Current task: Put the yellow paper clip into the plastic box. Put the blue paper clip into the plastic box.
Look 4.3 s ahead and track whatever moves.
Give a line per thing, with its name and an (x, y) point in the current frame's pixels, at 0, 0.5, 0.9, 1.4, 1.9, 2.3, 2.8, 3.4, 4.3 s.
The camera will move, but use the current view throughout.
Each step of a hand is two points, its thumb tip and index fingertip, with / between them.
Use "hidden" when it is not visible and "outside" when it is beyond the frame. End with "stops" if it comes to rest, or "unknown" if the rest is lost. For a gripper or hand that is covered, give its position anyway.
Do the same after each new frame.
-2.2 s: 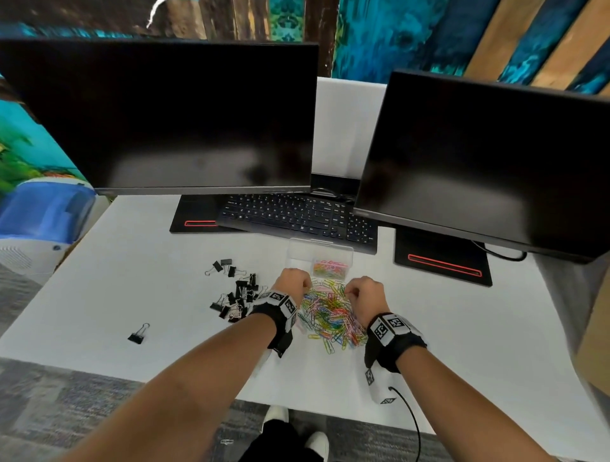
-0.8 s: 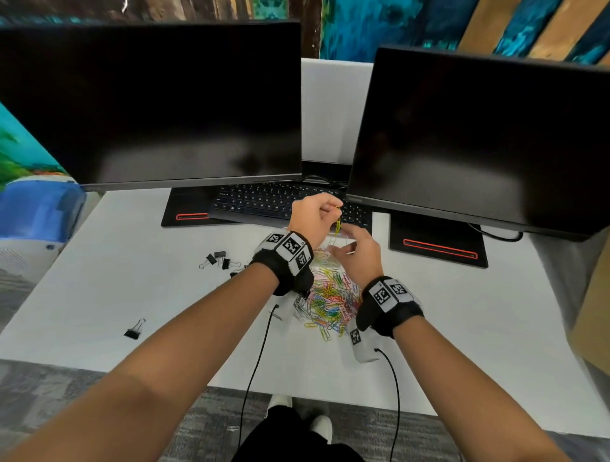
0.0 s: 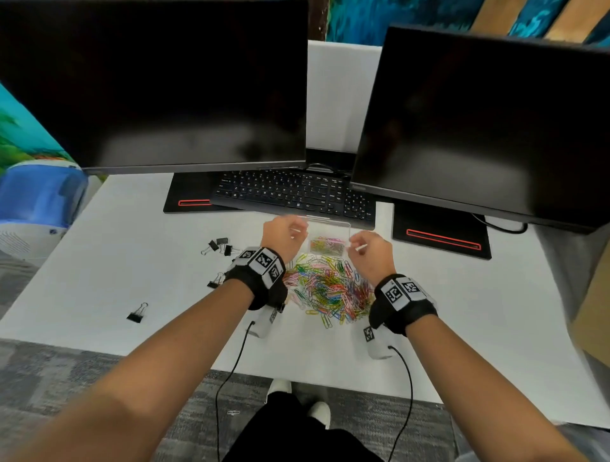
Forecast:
left hand: (304, 228)/(305, 225) (305, 292)/(300, 272) (317, 295)/(320, 282) (318, 252)/(329, 269) (308, 265)/(318, 274) (313, 254)/(334, 271) (316, 254)/(320, 254) (307, 228)/(310, 223) (298, 275)/(303, 275)
right hand: (352, 246)/(351, 241) (351, 297)/(350, 291) (355, 314)/(357, 304) (350, 273)/(347, 269) (347, 311)/(354, 315) (345, 272)/(342, 269) (349, 265)/(347, 260) (352, 276)/(349, 274) (345, 278)/(338, 278)

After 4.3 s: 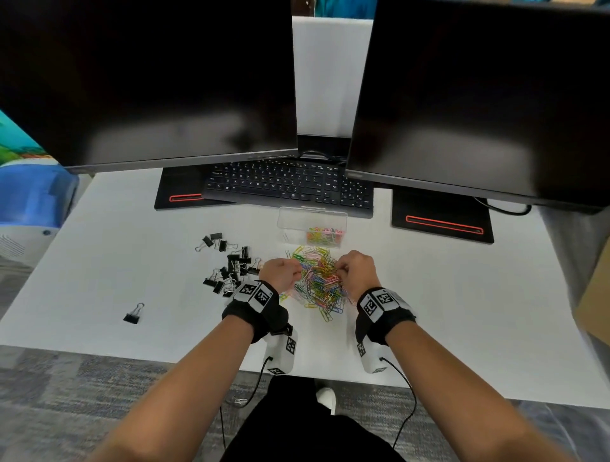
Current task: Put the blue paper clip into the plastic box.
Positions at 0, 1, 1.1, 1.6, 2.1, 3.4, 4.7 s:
left hand: (296, 268)/(300, 268) (291, 269)/(304, 277) (292, 272)/(305, 280) (296, 278)/(308, 284) (292, 270)/(313, 282) (287, 280)/(304, 290) (291, 279)/(310, 290)
right hand: (344, 269)/(336, 269) (331, 315)/(327, 295) (334, 310)/(328, 299) (341, 302)/(336, 301) (318, 292)/(315, 281) (312, 296)/(313, 299) (320, 296)/(313, 293)

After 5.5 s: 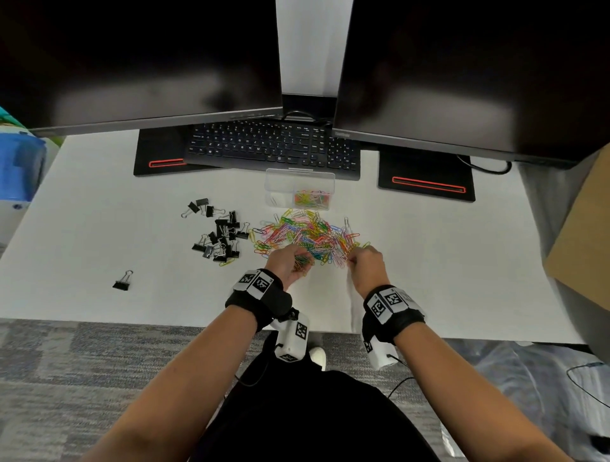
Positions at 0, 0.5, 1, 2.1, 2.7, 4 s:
clear plastic box: (299, 190) (299, 190) (299, 190) (310, 185) (303, 187) (318, 193)
bunch of blue paper clips: (301, 261) (309, 254) hidden (322, 185) (321, 186) (336, 202)
left hand: (300, 249)/(307, 254) (298, 232)/(318, 242) (314, 206)/(321, 208) (289, 183)/(302, 174) (274, 237)/(273, 212) (282, 225)/(279, 200)
right hand: (358, 263)/(349, 263) (315, 250)/(310, 243) (337, 231)/(330, 224) (339, 242)/(338, 236) (314, 225)/(308, 222) (287, 211)/(285, 199)

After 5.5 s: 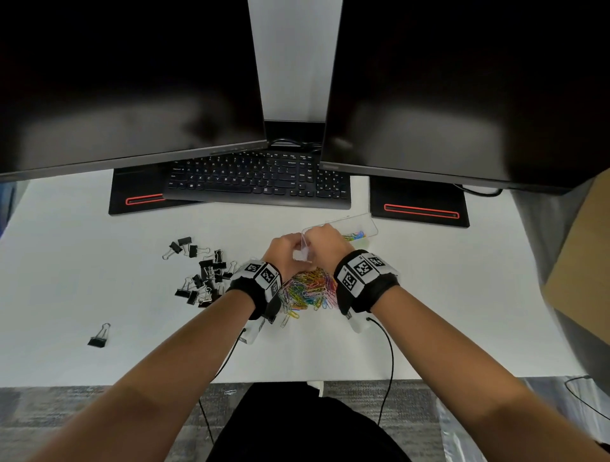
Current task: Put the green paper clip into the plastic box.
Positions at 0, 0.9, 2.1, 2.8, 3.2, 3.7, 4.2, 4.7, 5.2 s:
clear plastic box: (341, 232) (327, 235) stops
yellow paper clip: hidden hidden hidden (347, 288) (346, 289) (307, 283) (307, 274) (345, 215) (345, 199)
left hand: (313, 267)/(308, 248) (271, 261)/(273, 248) (270, 304)/(273, 287) (271, 304)/(274, 294) (277, 294)/(276, 287) (297, 288)/(296, 277) (305, 271)/(300, 267) (317, 261)/(313, 255) (322, 258)/(320, 252)
right hand: (313, 255)/(307, 249) (347, 259)/(348, 248) (349, 305)/(346, 301) (357, 293)/(348, 284) (357, 293)/(350, 294) (314, 292)/(314, 289) (311, 283)/(313, 279) (349, 219)/(348, 217) (353, 203)/(350, 202)

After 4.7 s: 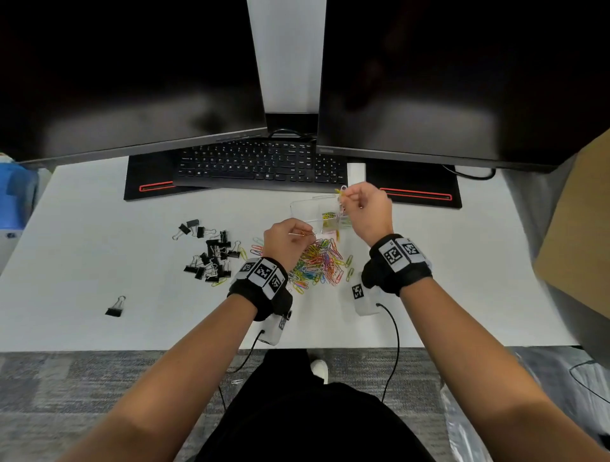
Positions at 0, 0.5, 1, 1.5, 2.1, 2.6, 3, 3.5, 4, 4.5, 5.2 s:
clear plastic box: (320, 213) (320, 213) (335, 212) (335, 216) (328, 215) (327, 216) stops
yellow paper clip: (339, 192) (339, 178) hidden hidden hidden hidden hidden hidden hidden hidden hidden
yellow paper clip: hidden hidden hidden hidden (339, 246) (338, 199) hidden hidden hidden hidden hidden
left hand: (314, 236)/(311, 231) (319, 233)/(317, 228) (329, 208)/(324, 201) (320, 217)/(324, 203) (314, 224)/(321, 212) (307, 225)/(317, 216) (284, 222)/(293, 213) (266, 266)/(270, 256) (230, 263)/(232, 246) (219, 253)/(224, 246) (214, 263)/(220, 254)
right hand: (343, 195)/(342, 194) (346, 181)/(344, 180) (358, 202)/(355, 199) (361, 227)/(358, 224) (344, 247)/(344, 247) (344, 201)/(343, 201) (342, 219)/(336, 216) (318, 274)/(318, 262) (272, 272)/(274, 259) (254, 266)/(244, 249) (224, 286)/(225, 285)

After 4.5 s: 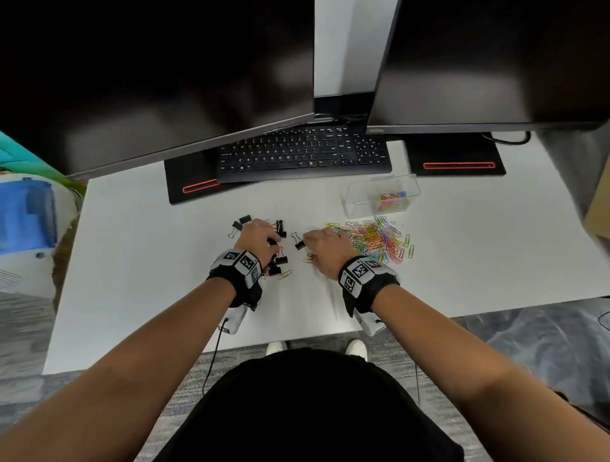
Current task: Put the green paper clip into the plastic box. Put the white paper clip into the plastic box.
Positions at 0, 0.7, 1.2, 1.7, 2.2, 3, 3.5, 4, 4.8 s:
clear plastic box: (381, 196) (381, 196) (381, 196) (381, 196) (381, 196) (358, 199) (358, 200) (358, 200) (346, 199)
yellow-green paper clip: hidden hidden hidden (312, 244) (345, 214) (377, 172) (375, 181) hidden hidden
left hand: (278, 246)/(281, 239) (275, 256)/(278, 247) (300, 249)/(311, 230) (296, 242)/(297, 233) (323, 207)/(337, 189) (334, 202)/(336, 201) (331, 203)/(335, 204) (332, 206)/(332, 203) (321, 207)/(313, 177)
right hand: (319, 254)/(303, 239) (291, 278)/(290, 277) (315, 267)/(316, 236) (328, 244)/(320, 246) (355, 219)/(352, 217) (382, 176)/(383, 173) (380, 182)/(379, 179) (393, 182)/(381, 180) (398, 224)/(392, 214)

